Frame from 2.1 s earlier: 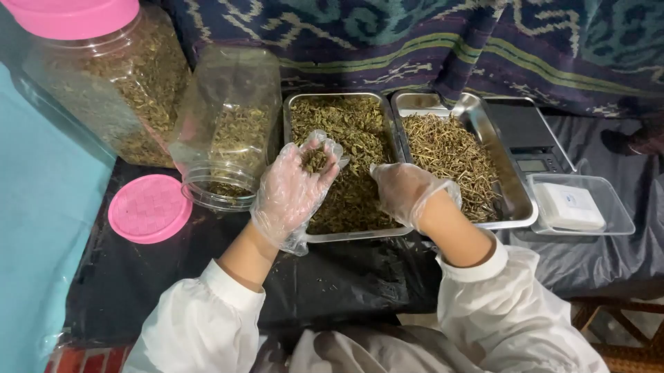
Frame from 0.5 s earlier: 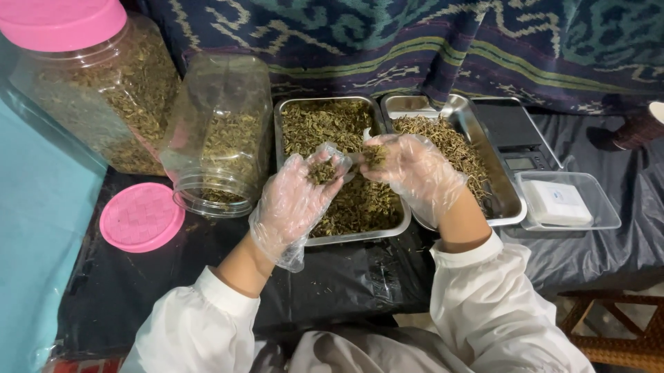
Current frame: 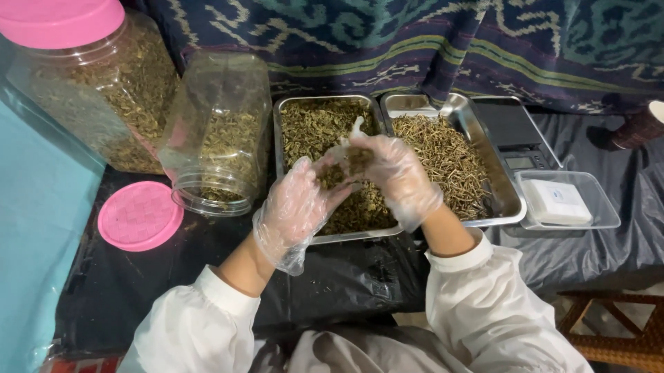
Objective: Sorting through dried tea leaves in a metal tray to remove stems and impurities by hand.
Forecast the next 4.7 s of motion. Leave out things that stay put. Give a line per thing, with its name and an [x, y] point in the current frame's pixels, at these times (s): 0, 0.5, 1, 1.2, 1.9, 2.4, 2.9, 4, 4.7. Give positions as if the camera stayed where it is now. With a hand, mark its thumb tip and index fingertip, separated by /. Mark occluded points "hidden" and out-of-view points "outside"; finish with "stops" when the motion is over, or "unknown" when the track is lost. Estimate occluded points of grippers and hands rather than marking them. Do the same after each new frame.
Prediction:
handful of dried tea leaves: [330, 176] [328, 180] [307, 167] [307, 167] [309, 169] [308, 169] [309, 169] [330, 181] [332, 185]
left hand: [305, 156]/[329, 155] [304, 160]/[313, 165] [291, 146]/[311, 149] [292, 146]/[311, 149] [295, 149]/[313, 149] [293, 148]/[312, 147] [294, 148]/[315, 148] [310, 157]/[333, 158] [311, 158]/[337, 156]
right hand: [352, 159]/[346, 142] [350, 173]/[341, 156] [389, 203]/[379, 190] [378, 181]/[371, 172] [365, 191]/[361, 168] [352, 201]/[338, 169] [375, 159]/[364, 144] [369, 171]/[349, 141] [358, 166]/[343, 147]

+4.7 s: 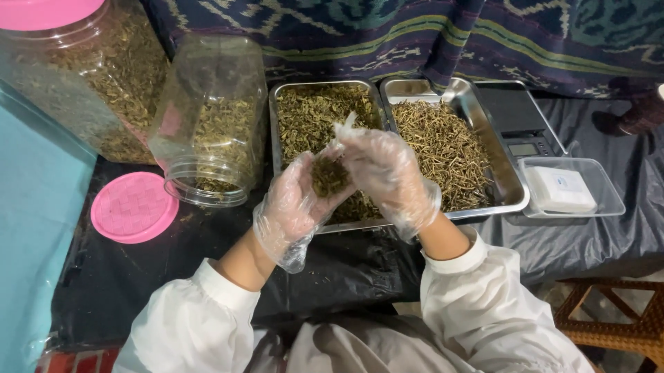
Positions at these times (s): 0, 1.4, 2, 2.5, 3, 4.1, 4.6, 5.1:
handful of dried tea leaves: [329, 176] [212, 183] hidden hidden hidden hidden hidden hidden
left hand: [307, 149]/[334, 146] [191, 160]/[205, 148] [238, 142]/[233, 174] [200, 200]/[204, 193] [266, 240]/[273, 194] [243, 193]/[235, 188] [255, 210]/[263, 198] [309, 161]/[312, 125]
right hand: [356, 156]/[340, 137] [360, 163]/[354, 152] [364, 162]/[356, 154] [360, 166]/[353, 157] [358, 167]/[353, 158] [358, 168]/[353, 159] [341, 210]/[327, 179] [376, 157]/[372, 140]

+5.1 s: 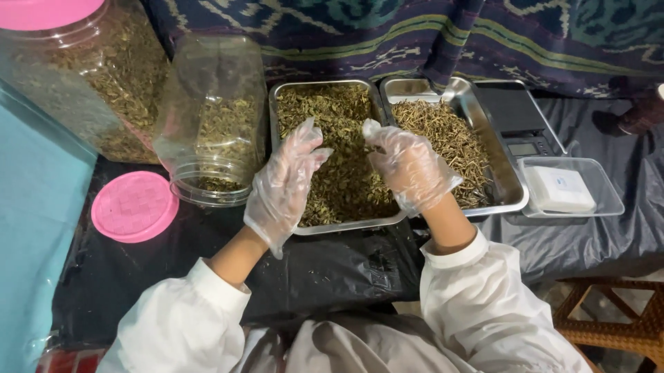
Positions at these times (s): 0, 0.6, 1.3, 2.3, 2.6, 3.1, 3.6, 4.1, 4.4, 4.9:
left hand: [307, 160]/[309, 124] [301, 174]/[296, 133] [295, 170]/[293, 134] stops
right hand: [374, 156]/[370, 140] [367, 173]/[352, 142] [364, 174]/[352, 168] [373, 163]/[367, 155] [379, 166]/[372, 159] [401, 154]/[394, 150] [363, 180]/[360, 174] [334, 190]/[337, 185] [350, 166]/[347, 165] [369, 162]/[361, 160]

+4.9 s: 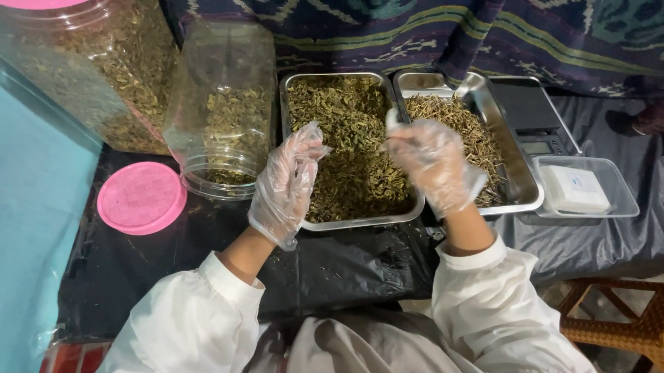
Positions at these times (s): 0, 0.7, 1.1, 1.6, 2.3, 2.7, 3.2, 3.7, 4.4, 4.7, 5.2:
left hand: [310, 160]/[312, 127] [310, 161]/[309, 128] [311, 161]/[312, 131] [317, 162]/[317, 130] [317, 165]/[312, 133] [318, 170]/[315, 134] [327, 178]/[317, 138] [329, 180]/[321, 141] stops
right hand: [385, 156]/[376, 154] [401, 146]/[390, 143] [394, 128]/[384, 123] [460, 113]/[459, 103] [380, 163]/[372, 148] [371, 167]/[364, 153] [360, 170]/[355, 160] [385, 159]/[381, 154] [384, 161]/[383, 161] [368, 164]/[366, 165] [393, 153]/[385, 153]

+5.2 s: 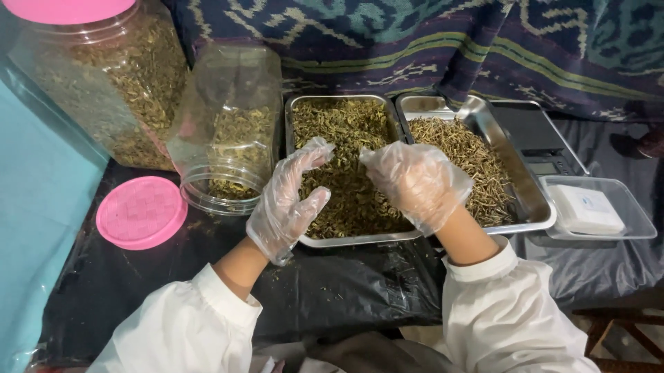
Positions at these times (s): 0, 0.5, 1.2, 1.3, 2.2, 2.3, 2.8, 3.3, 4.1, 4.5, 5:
thin brown tea stem: hidden hidden hidden hidden hidden hidden hidden hidden hidden [376, 162] [408, 147]
left hand: [330, 192]/[322, 152] [330, 192]/[324, 151] [331, 190]/[323, 151] [330, 189]/[322, 151] [329, 189]/[320, 151] [327, 190]/[320, 151] [325, 189]/[321, 151] [321, 187]/[319, 151] [319, 184]/[303, 137] stops
right hand: [396, 171]/[388, 172] [440, 147]/[430, 144] [436, 150]/[422, 135] [430, 152]/[415, 138] [380, 174]/[364, 168] [381, 175]/[365, 169] [422, 156]/[417, 160] [448, 150]/[456, 147] [373, 151]/[376, 146] [406, 143]/[407, 138] [421, 144]/[418, 142]

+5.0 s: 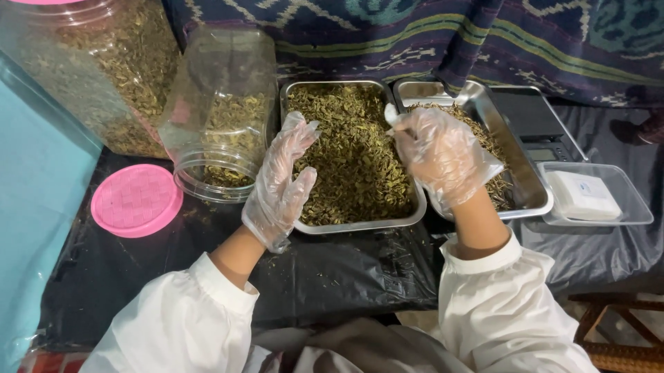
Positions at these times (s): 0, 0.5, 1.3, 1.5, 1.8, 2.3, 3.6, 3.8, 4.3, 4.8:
right hand: [420, 129]/[417, 127] [424, 136]/[413, 139] [355, 164]/[361, 171] [355, 157]/[361, 167] [363, 161]/[356, 162] [348, 168]/[347, 158] [366, 157]/[360, 145] [385, 142]/[380, 130] [396, 138]/[396, 122] [332, 201]/[326, 143]

